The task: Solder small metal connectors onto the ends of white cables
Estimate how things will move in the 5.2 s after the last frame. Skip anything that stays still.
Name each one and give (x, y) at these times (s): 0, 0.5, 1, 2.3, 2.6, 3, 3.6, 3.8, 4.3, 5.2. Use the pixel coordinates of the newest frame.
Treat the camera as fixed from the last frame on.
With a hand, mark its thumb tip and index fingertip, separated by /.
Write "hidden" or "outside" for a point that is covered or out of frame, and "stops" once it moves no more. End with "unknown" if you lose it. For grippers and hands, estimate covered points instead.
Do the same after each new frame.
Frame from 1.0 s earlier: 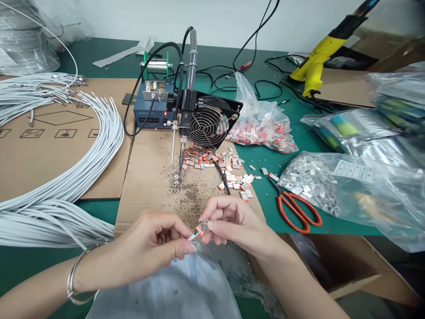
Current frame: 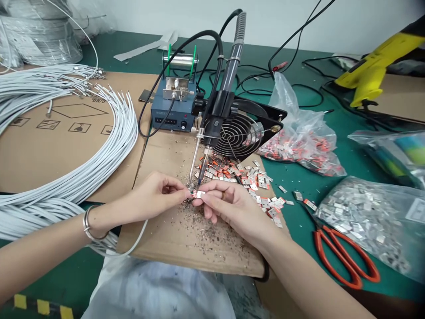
white cable: (141, 234) (142, 235) (142, 234) (142, 235) (143, 238) (202, 249) (207, 292) (208, 313) (143, 247) (147, 238)
small metal and orange connector: (199, 194) (202, 193) (202, 194) (200, 195) (202, 201) (219, 247) (231, 300) outside (197, 200) (202, 193)
left hand: (194, 194)/(193, 203) (194, 194)/(194, 204) (194, 194)/(195, 203) (192, 195)/(190, 205) (192, 203)/(191, 213) (211, 261)/(201, 267) (215, 313)/(203, 314) outside (188, 202)/(188, 209) (191, 197)/(191, 204)
right hand: (199, 196)/(197, 193) (201, 193)/(198, 193) (203, 194)/(200, 191) (202, 194)/(199, 192) (201, 201)/(200, 200) (217, 247)/(216, 242) (230, 298)/(229, 301) (227, 311)/(224, 309) (195, 203)/(196, 199) (203, 193)/(200, 190)

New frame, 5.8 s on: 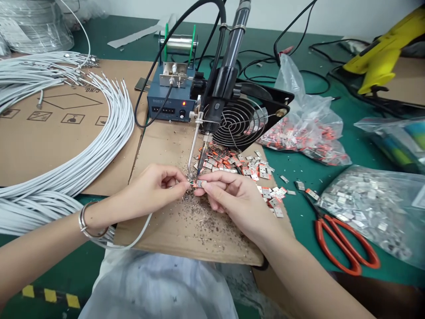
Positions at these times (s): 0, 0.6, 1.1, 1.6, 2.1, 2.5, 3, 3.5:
white cable: (144, 229) (144, 229) (143, 229) (145, 231) (143, 230) (144, 229) (143, 233) (204, 273)
left hand: (190, 186)/(187, 195) (189, 186)/(186, 194) (190, 183)/(187, 193) (192, 186)/(191, 197) (192, 185)/(190, 195) (190, 184)/(188, 194) (190, 190)/(189, 201) (210, 289)/(204, 283)

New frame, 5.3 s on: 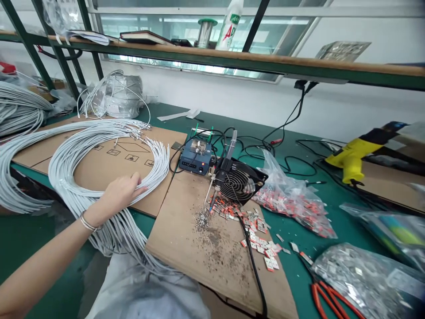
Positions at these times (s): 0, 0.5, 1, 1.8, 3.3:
white cable: (143, 182) (143, 172) (262, 253) (99, 273) (107, 275)
left hand: (145, 186)/(139, 184) (143, 174)/(141, 182) (245, 257)/(230, 291) (207, 312)/outside (200, 312)/outside

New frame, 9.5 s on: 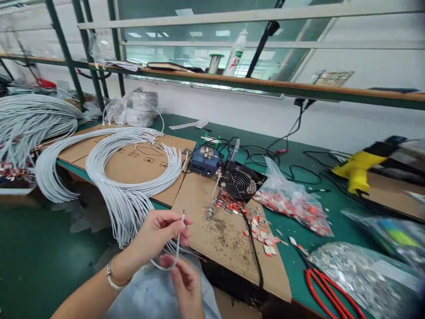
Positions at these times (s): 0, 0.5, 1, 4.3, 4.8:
white cable: (171, 266) (142, 232) (156, 229) (109, 238) (178, 236)
left hand: (188, 220)/(190, 226) (220, 264)/(216, 272) (233, 267)/(221, 274) (186, 231)/(186, 235) (217, 206)/(211, 210)
right hand: (176, 266)/(167, 258) (219, 261)/(218, 258) (244, 260)/(241, 271) unknown

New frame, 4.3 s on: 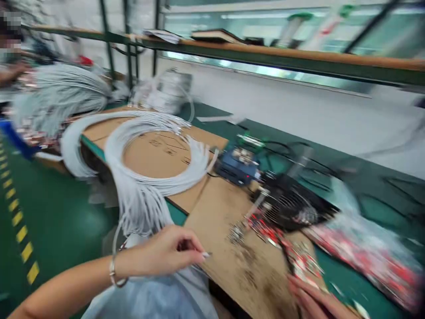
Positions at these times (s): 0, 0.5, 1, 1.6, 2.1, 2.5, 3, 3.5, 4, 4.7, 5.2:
white cable: (117, 236) (195, 256) (199, 247) (203, 244) (206, 242) (207, 241) (207, 243) stops
small metal and orange connector: hidden (263, 247) (258, 233) stops
left hand: (209, 257)/(207, 259) (251, 230)/(242, 232) (250, 231)/(245, 236) stops

